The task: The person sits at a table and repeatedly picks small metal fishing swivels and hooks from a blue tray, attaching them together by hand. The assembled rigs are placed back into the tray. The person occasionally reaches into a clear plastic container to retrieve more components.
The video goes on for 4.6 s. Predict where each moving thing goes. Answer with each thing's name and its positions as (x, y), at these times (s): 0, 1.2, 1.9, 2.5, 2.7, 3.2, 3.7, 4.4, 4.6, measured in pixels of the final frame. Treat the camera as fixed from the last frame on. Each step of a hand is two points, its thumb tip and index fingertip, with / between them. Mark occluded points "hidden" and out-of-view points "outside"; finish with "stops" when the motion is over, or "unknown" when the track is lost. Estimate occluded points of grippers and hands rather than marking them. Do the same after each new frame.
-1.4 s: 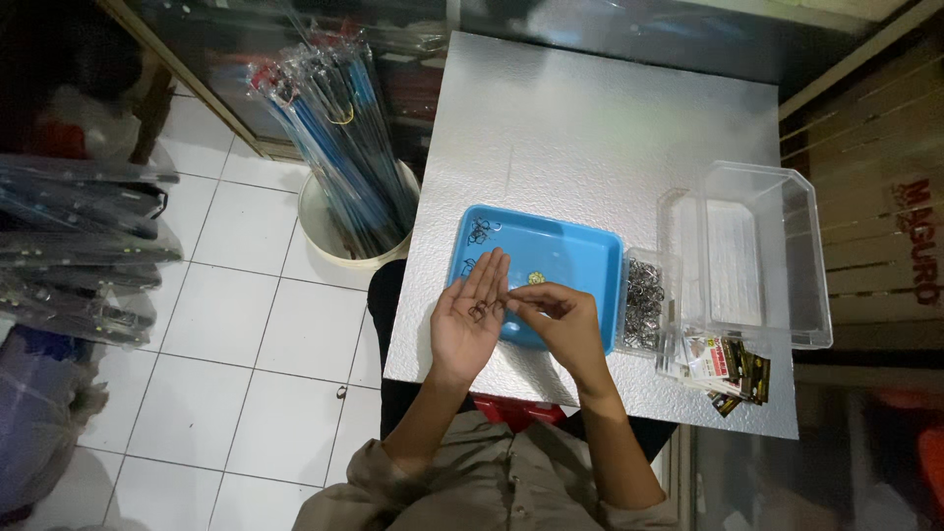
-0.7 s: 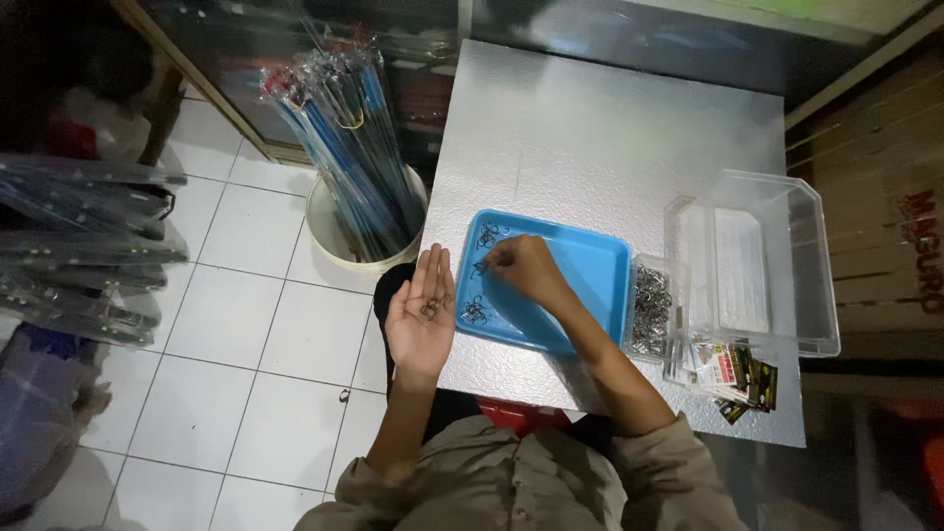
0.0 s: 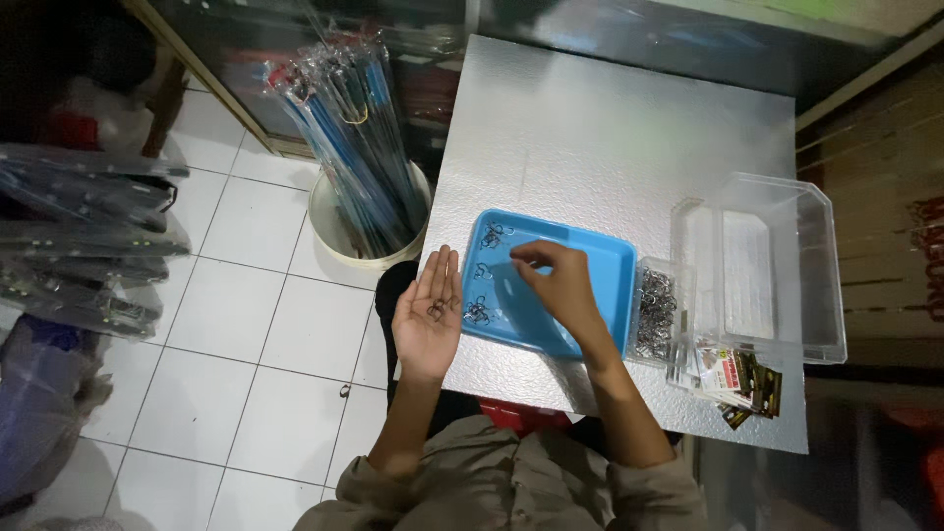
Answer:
small bunch of dark fishing hooks: (440, 308) (434, 311) (435, 310) (471, 315) (477, 317) (443, 310) (442, 312) (477, 307) (479, 310)
single fishing hook: hidden hidden hidden hidden (495, 310) (506, 276) (483, 275) hidden hidden
left hand: (413, 281)/(435, 253) (409, 288)/(429, 259) (410, 284)/(429, 256) (451, 284)/(477, 255) (458, 285)/(484, 256) (418, 284)/(443, 255) (420, 286)/(440, 256) (448, 280)/(481, 247) (451, 279)/(485, 247)
right hand: (517, 264)/(510, 252) (520, 295)/(500, 281) (531, 305)/(509, 274) (503, 315)/(497, 300) (505, 320)/(499, 312) (519, 277)/(516, 268) (495, 275)/(489, 272) (482, 321)/(481, 305) (486, 316)/(483, 307)

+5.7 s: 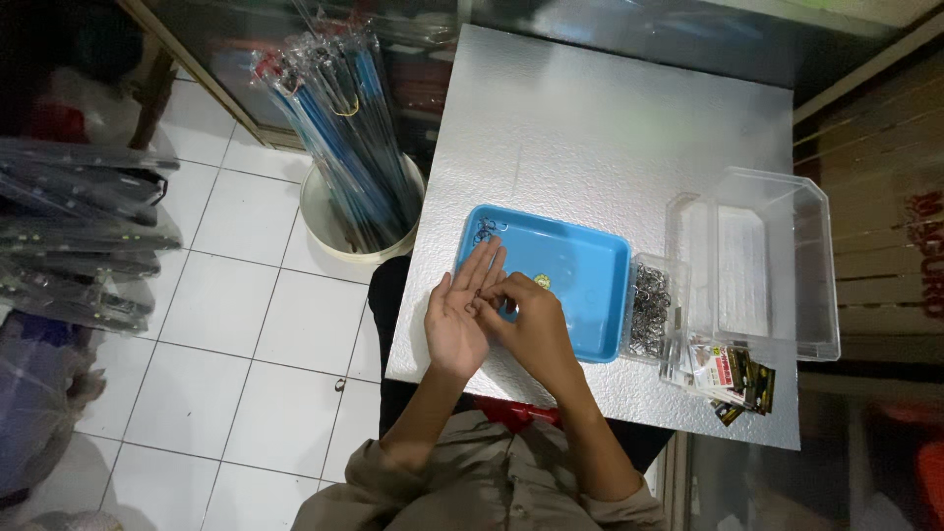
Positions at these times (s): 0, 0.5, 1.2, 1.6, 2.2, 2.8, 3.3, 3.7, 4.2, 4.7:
small bunch of dark fishing hooks: (472, 307) (472, 306) (423, 298) (413, 302) (424, 306) (430, 304) (477, 308) (485, 313) stops
single fishing hook: hidden (483, 298) (491, 275) (479, 267) hidden hidden hidden hidden hidden hidden
left hand: (449, 274)/(484, 241) (450, 272)/(483, 242) (392, 273)/(418, 241) (385, 278)/(408, 245) (397, 279)/(421, 247) (402, 278)/(427, 247) (453, 276)/(486, 244) (461, 278)/(493, 245) stops
right hand: (475, 305)/(482, 303) (485, 298)/(485, 298) (499, 269)/(497, 270) (484, 265)/(484, 264) (482, 265)/(481, 265) (496, 261)/(491, 259) (484, 319)/(480, 305) (490, 322)/(490, 315) (492, 320)/(493, 320) (492, 323)/(493, 311)

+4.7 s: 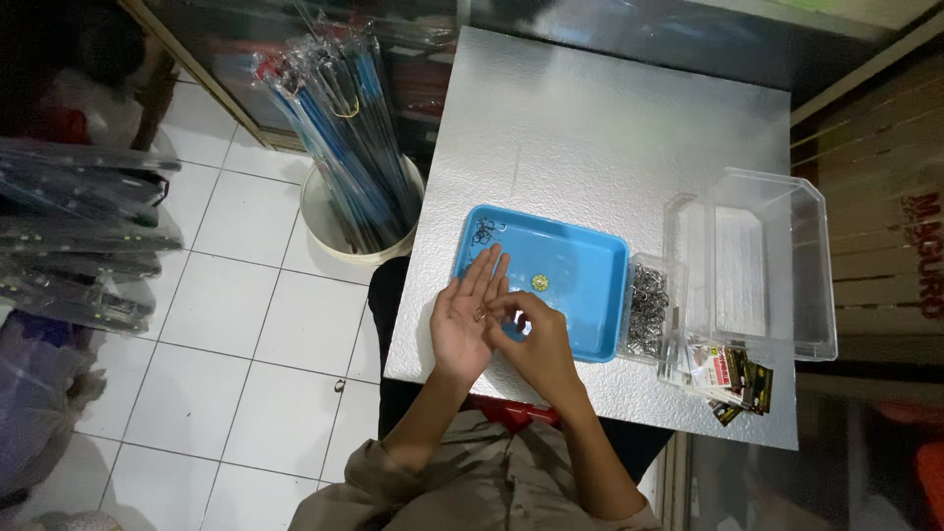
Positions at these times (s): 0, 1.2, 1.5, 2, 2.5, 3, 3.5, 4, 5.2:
small bunch of dark fishing hooks: (479, 314) (484, 318) (482, 319) (480, 320) (464, 319) (412, 314) (420, 316) (422, 316) (447, 308)
single fishing hook: hidden hidden hidden (484, 296) (485, 303) (487, 270) (478, 260) (479, 260) hidden
left hand: (456, 277)/(486, 249) (466, 281)/(496, 256) (467, 284)/(495, 257) (459, 279)/(500, 255) (442, 276)/(484, 252) (387, 275)/(419, 247) (394, 279)/(426, 251) (396, 278)/(428, 250) (421, 268)/(457, 238)
right hand: (488, 321)/(489, 309) (480, 319)/(483, 309) (490, 312)/(490, 300) (487, 309)/(482, 293) (484, 303)/(490, 294) (494, 263)/(498, 255) (482, 259)/(478, 255) (483, 257)/(479, 252) (458, 314)/(451, 300)

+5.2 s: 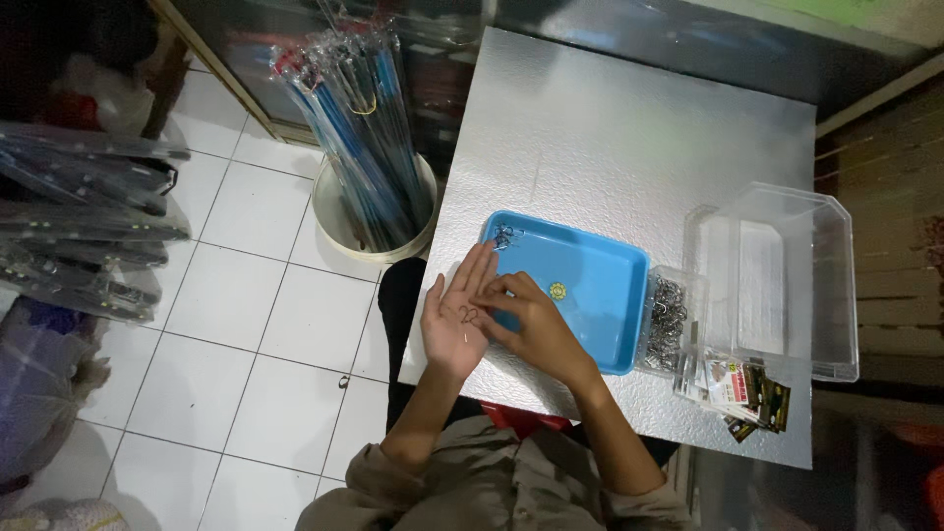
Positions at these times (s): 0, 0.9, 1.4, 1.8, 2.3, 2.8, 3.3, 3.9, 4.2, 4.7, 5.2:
single fishing hook: hidden (503, 297) (498, 273) hidden hidden hidden hidden hidden hidden hidden hidden
left hand: (441, 273)/(476, 243) (465, 280)/(491, 255) (413, 278)/(437, 249) (428, 272)/(450, 249) (502, 247)/(522, 262) (540, 277)/(522, 259) (619, 318)/(639, 304) (636, 306)/(648, 295) (633, 301)/(646, 297) (659, 317)/(665, 310) (676, 310)/(683, 299)
right hand: (477, 321)/(471, 307) (506, 299)/(503, 291) (507, 271)/(498, 266) (508, 267)/(503, 258) (564, 311)/(562, 300) (588, 333)/(584, 324) (666, 380)/(668, 372) (722, 397)/(720, 388) (717, 394)/(716, 383) (720, 379)/(718, 370) (719, 342)/(727, 326)

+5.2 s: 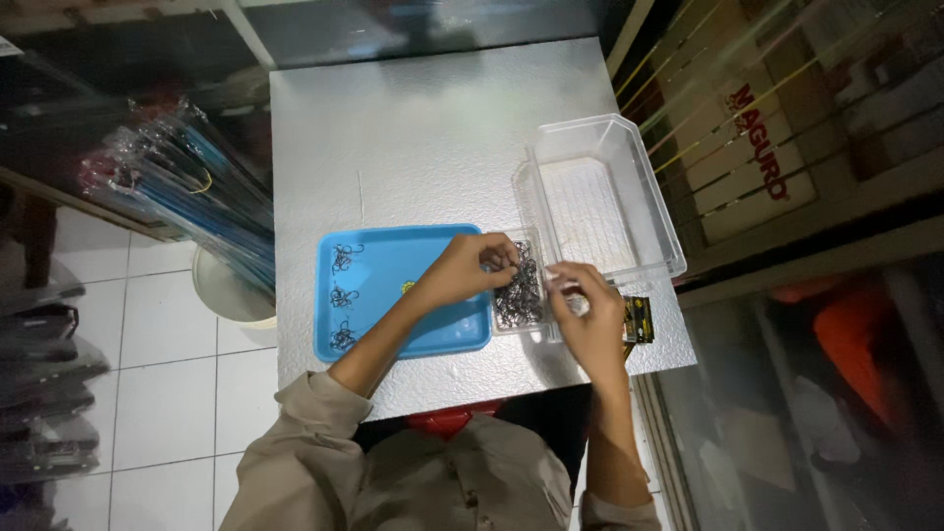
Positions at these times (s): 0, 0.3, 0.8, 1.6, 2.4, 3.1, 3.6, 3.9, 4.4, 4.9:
large tangled bunch of fishing hooks: (519, 267) (524, 265) (524, 264) (521, 253) (475, 279) (351, 341) (333, 340) (327, 344) (294, 364) (303, 359)
single fishing hook: hidden hidden hidden hidden hidden hidden (341, 364) (360, 339) (357, 302) (359, 300)
left hand: (512, 274)/(515, 262) (517, 276)/(520, 264) (522, 268)/(526, 256) (482, 222)/(520, 221) (469, 241)/(499, 223) (316, 302)/(351, 260) (307, 306)/(327, 265) (302, 312)/(319, 273) (263, 336)/(281, 299) (272, 332)/(290, 294)
right hand: (549, 290)/(546, 274) (531, 285)/(527, 241) (528, 276)/(521, 253) (533, 262)/(526, 242) (519, 269)/(510, 250) (371, 361)/(363, 352) (359, 358)/(353, 361) (366, 337)/(365, 339) (363, 302)/(367, 298) (362, 300)/(364, 298)

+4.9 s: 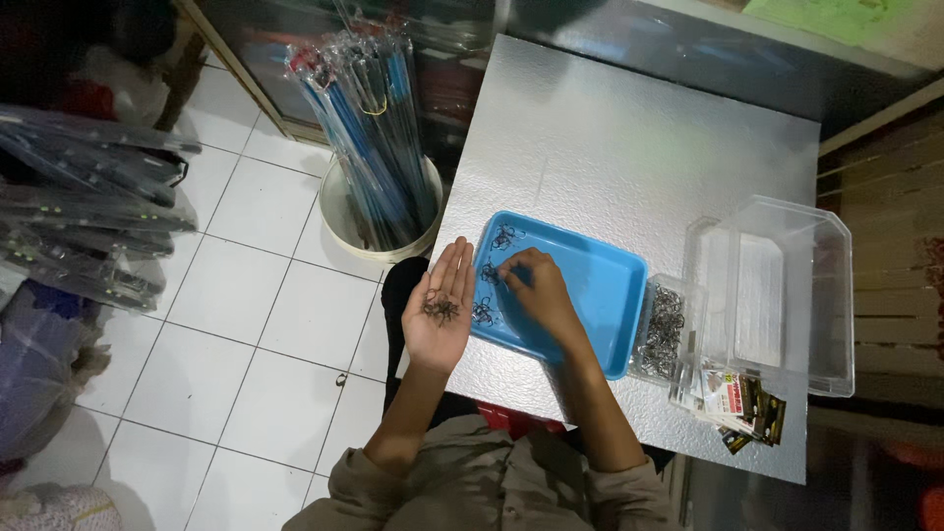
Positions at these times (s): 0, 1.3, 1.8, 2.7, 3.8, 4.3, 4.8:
large tangled bunch of fishing hooks: (441, 308) (479, 313) stops
left hand: (427, 272)/(451, 244) (471, 274)/(500, 246) (474, 278)/(502, 247) (479, 277)/(505, 250) (477, 276)/(506, 245) (474, 277)/(502, 246) (482, 283)/(509, 254)
right hand: (499, 275)/(500, 273) (498, 314)/(498, 310) (498, 310)/(500, 309) (497, 318)/(501, 313) (501, 329)/(504, 319) (500, 326)/(500, 325) (509, 318)/(507, 314)

